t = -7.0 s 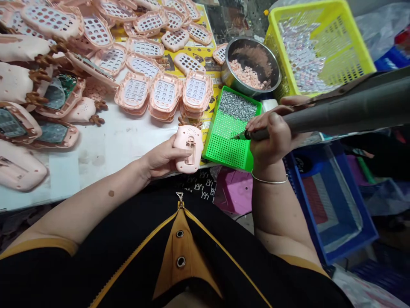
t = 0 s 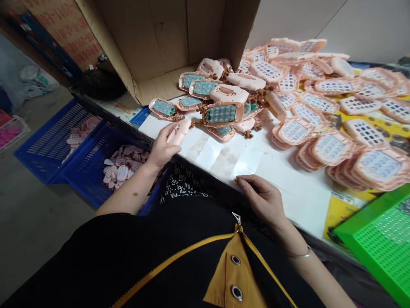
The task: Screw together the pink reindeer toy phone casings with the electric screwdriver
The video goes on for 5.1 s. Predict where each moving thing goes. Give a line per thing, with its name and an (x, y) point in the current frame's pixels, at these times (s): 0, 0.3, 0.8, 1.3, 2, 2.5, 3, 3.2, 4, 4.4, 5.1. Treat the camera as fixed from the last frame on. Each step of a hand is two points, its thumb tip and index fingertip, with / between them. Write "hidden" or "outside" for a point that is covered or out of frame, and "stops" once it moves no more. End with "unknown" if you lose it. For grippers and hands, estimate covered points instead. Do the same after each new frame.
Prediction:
pink antlered back casing with circuit board: (179, 133) (164, 128) (211, 164) (229, 178) (236, 186) (241, 161) (247, 153) (248, 156) (254, 161) (247, 159) (271, 172)
pink front casing with keypad: (293, 130) (293, 130) (293, 130) (293, 130) (293, 130) (300, 125) (278, 161) (278, 161) (298, 185) (290, 178) (274, 173)
left hand: (178, 149)/(179, 125) (157, 132)/(164, 119) (207, 162)/(219, 149) (238, 177)/(239, 172) (256, 193)/(252, 187) (252, 160)/(255, 155) (258, 147)/(257, 147) (261, 148)/(264, 149) (263, 152)/(268, 153) (256, 137)/(263, 145) (310, 171)/(290, 153)
right hand: (238, 181)/(234, 181) (237, 180)/(233, 181) (248, 153)/(240, 147) (246, 161)/(240, 157) (263, 164)/(259, 160) (292, 138)/(278, 142) (257, 186)/(250, 182) (278, 191)/(290, 174) (300, 197)/(276, 172) (287, 188)/(269, 170) (261, 185)/(260, 162)

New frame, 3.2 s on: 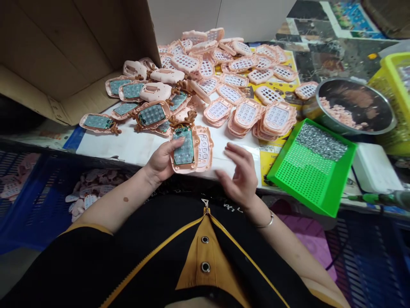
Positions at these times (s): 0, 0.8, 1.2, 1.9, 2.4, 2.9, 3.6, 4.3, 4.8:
pink antlered back casing with circuit board: (183, 148) (186, 151) (182, 151) (194, 157) (195, 157) (203, 156) (199, 162) (202, 164) (213, 161)
pink front casing with keypad: (202, 149) (220, 158) (213, 156) (203, 155) (208, 155) (207, 157) (203, 164) (206, 167) (215, 164)
left hand: (187, 138)/(194, 137) (185, 142)/(195, 140) (175, 131)/(190, 134) (212, 147)/(204, 136) (205, 143)/(201, 139) (216, 152)/(205, 132) (207, 155)/(209, 148) (211, 166)/(214, 147) (221, 152)/(213, 149)
right hand: (214, 168)/(217, 151) (224, 168)/(210, 152) (212, 165)/(205, 153) (195, 170)/(198, 149) (200, 167)/(202, 147) (194, 174)/(200, 147) (204, 173)/(196, 161) (209, 172)/(202, 160) (217, 164)/(211, 156)

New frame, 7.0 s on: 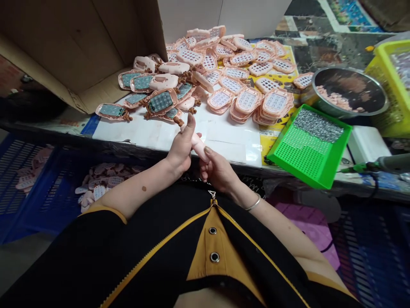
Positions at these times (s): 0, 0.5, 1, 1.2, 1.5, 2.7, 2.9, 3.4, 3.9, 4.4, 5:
dark electric screwdriver: (388, 164) (388, 164) (388, 164) (388, 164) (388, 164) outside outside outside (393, 115) (406, 124) hidden
pink antlered back casing with circuit board: (198, 147) (203, 149) (217, 147) (231, 149) (247, 147) (258, 140) (259, 140) (259, 145) (258, 145) (257, 147) (256, 140)
pink front casing with keypad: (197, 150) (202, 151) (216, 150) (230, 151) (246, 149) (257, 142) (258, 142) (259, 146) (258, 146) (257, 148) (256, 141)
left hand: (189, 111)/(195, 122) (192, 118)/(200, 129) (225, 132)/(224, 136) (240, 139)/(242, 137) (257, 140)/(259, 137) (272, 135)/(270, 133) (271, 135)/(269, 135) (276, 141)/(271, 141) (277, 139)/(270, 140) (271, 144)/(271, 141) (268, 133)/(263, 131)
right hand: (203, 149)/(199, 154) (200, 158)/(206, 146) (218, 166)/(224, 147) (334, 160)/(363, 141) outside (367, 111)/(374, 107) (365, 111)/(370, 107) (389, 104)/(347, 122) (314, 113)/(308, 114) (331, 120)/(331, 114) unknown

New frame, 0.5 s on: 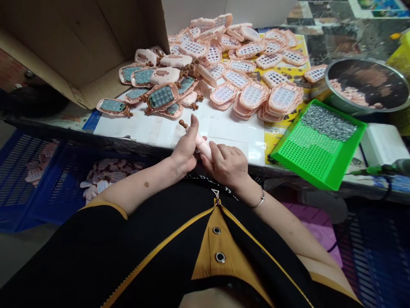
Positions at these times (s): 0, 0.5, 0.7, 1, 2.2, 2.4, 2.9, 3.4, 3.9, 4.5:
dark electric screwdriver: (392, 169) (392, 169) (392, 169) (392, 169) outside outside outside outside outside hidden
pink antlered back casing with circuit board: (202, 146) (217, 145) (231, 147) (248, 145) (260, 138) (261, 138) (261, 143) (260, 143) (259, 145) (259, 138)
pink front casing with keypad: (202, 149) (216, 148) (231, 149) (247, 148) (260, 140) (261, 140) (261, 144) (260, 144) (259, 146) (258, 139)
left hand: (192, 114)/(201, 126) (226, 130)/(225, 133) (241, 136)/(243, 134) (259, 138)/(262, 135) (275, 133)/(273, 131) (275, 133)/(272, 132) (280, 139)/(275, 139) (280, 137)/(274, 138) (274, 142)/(275, 139) (271, 130)/(267, 128)
right hand: (200, 156)/(207, 143) (218, 164)/(224, 145) (341, 161)/(374, 141) outside (382, 107)/(390, 103) (380, 107)/(386, 102) (407, 100)/(358, 120) (322, 109)/(315, 111) (340, 117)/(340, 110) unknown

